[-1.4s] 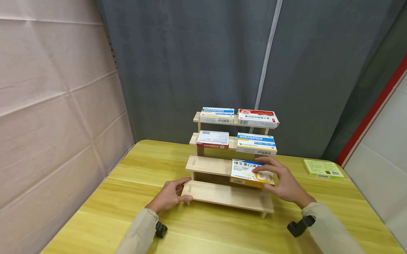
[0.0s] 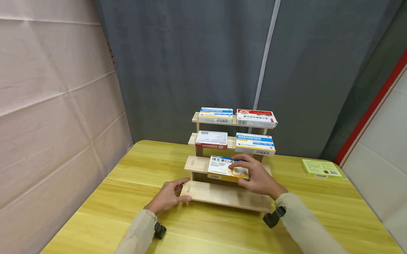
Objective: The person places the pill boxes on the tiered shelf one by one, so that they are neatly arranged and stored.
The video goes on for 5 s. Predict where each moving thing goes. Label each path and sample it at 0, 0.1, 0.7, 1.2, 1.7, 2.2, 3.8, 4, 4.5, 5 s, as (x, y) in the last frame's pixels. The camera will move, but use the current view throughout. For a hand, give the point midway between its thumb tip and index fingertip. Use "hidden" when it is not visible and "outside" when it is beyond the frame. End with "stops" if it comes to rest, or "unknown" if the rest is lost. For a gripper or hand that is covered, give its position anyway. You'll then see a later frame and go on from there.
white and yellow vitamin D box: (228, 169) (227, 169) (218, 167) (214, 166) (209, 165) stops
light green pill box: (322, 169) (322, 169) (322, 169) (322, 169) (322, 169) (322, 169) (322, 169) (319, 167) (317, 172) (312, 177)
right hand: (234, 175) (232, 175) (223, 173) (218, 171) (214, 170) (212, 170) (303, 172) (304, 172) (304, 181) (313, 184)

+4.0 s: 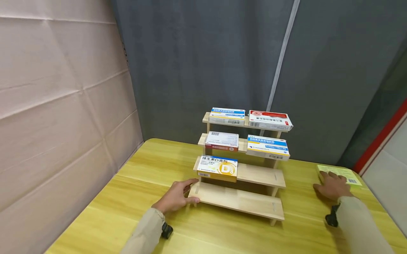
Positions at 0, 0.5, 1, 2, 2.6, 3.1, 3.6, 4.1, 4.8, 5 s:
light green pill box: (340, 175) (337, 181) (331, 185) (326, 186) (325, 189) (323, 188) (321, 187) (322, 186) (316, 186) (312, 186)
right hand: (320, 179) (319, 189) (329, 192) (330, 191) (330, 194) (328, 195) (329, 193) (331, 191) (323, 193) (319, 193)

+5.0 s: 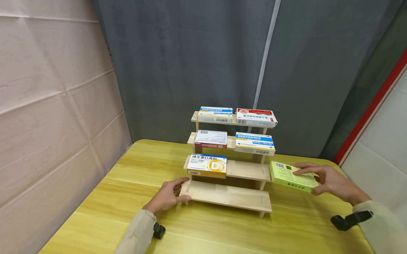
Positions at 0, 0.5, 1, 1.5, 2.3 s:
light green pill box: (294, 177) (288, 177) (279, 174) (270, 172) (258, 171)
right hand: (303, 184) (297, 185) (287, 183) (276, 181) (264, 179)

